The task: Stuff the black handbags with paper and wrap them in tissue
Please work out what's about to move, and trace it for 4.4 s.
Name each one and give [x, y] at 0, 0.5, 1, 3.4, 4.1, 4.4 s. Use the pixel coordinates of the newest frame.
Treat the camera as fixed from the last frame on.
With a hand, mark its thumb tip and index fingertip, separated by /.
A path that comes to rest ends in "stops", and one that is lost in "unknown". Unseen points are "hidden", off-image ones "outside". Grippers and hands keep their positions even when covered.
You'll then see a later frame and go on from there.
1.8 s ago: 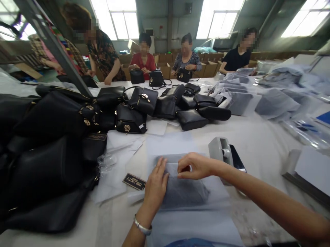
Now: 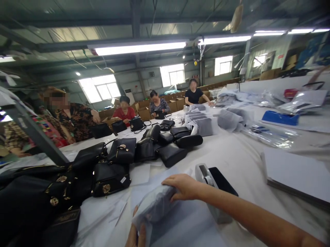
tissue-wrapped handbag: [155, 204] [182, 148] [228, 145] [236, 145] stops
large white tissue sheet: [183, 223] [183, 223] [183, 223] outside outside outside
left hand: [136, 223]/[136, 210] [149, 196]/[147, 183] [176, 185]/[174, 174] outside [140, 220]/[140, 222] [145, 216]/[144, 222]
right hand: [171, 202]/[162, 184] [196, 148]/[190, 139] [233, 142]/[234, 138] outside/[201, 232] outside/[217, 235] outside/[221, 238]

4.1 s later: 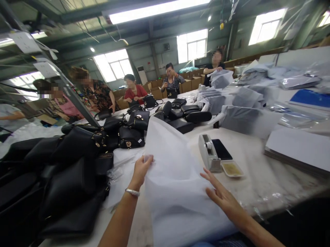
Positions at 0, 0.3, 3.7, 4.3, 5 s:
large white tissue sheet: [175, 182] [177, 183] [169, 191] stops
black handbag with gold charm: hidden hidden [186, 113] [166, 164] [162, 163]
right hand: [206, 187]/[205, 170] [204, 195]/[209, 178] [197, 107]/[198, 99] [185, 162]/[188, 148] [179, 167]/[177, 158]

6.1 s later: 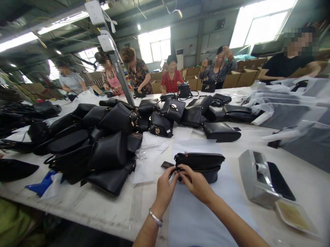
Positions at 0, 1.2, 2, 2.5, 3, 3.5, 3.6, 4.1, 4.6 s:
small white tissue piece: hidden [166, 185] [196, 191] [185, 177] [182, 180] [181, 188] [180, 188] [178, 187] [180, 184]
left hand: [177, 174]/[177, 168] [151, 180]/[152, 173] [183, 181]/[180, 177] [179, 182]/[179, 179] [184, 182]/[184, 182] [183, 182]/[183, 187] [182, 183]/[184, 189] [178, 185]/[182, 181] [178, 196]/[177, 177]
right hand: [183, 176]/[178, 168] [196, 188]/[195, 169] [203, 185]/[200, 184] [187, 177]/[183, 178] [187, 179]/[185, 179] [187, 182]/[183, 181] [186, 181]/[183, 182] [181, 180]/[187, 190] [179, 179]/[182, 190]

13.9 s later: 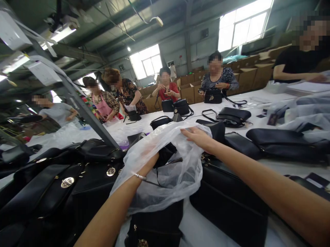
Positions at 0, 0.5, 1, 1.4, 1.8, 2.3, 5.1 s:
translucent plastic bag of tags: [165, 167] [166, 172] [165, 178] [162, 164] [162, 164] [162, 164] hidden
bunch of black hang tags: hidden [164, 162] [151, 161] [159, 149] [167, 142] [180, 139] [140, 127]
right hand: [180, 129]/[180, 129] [170, 123]/[175, 123] [175, 125]/[174, 125] [146, 160]/[151, 133] [146, 158]/[153, 133] [168, 141]/[170, 137] unknown

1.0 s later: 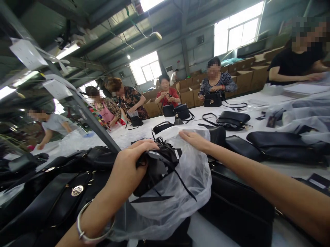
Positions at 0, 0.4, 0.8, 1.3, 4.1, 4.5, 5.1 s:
translucent plastic bag of tags: [173, 184] [170, 171] [170, 171] [170, 171] hidden [183, 170] [162, 161]
bunch of black hang tags: [157, 167] [164, 155] [171, 148] [184, 144] [144, 133] stops
left hand: [142, 163]/[160, 149] [156, 144]/[163, 136] [166, 143]/[162, 125] [163, 146]/[155, 130] unknown
right hand: [180, 132]/[177, 132] [156, 167]/[158, 141] [154, 166]/[159, 141] [174, 149]/[175, 144] unknown

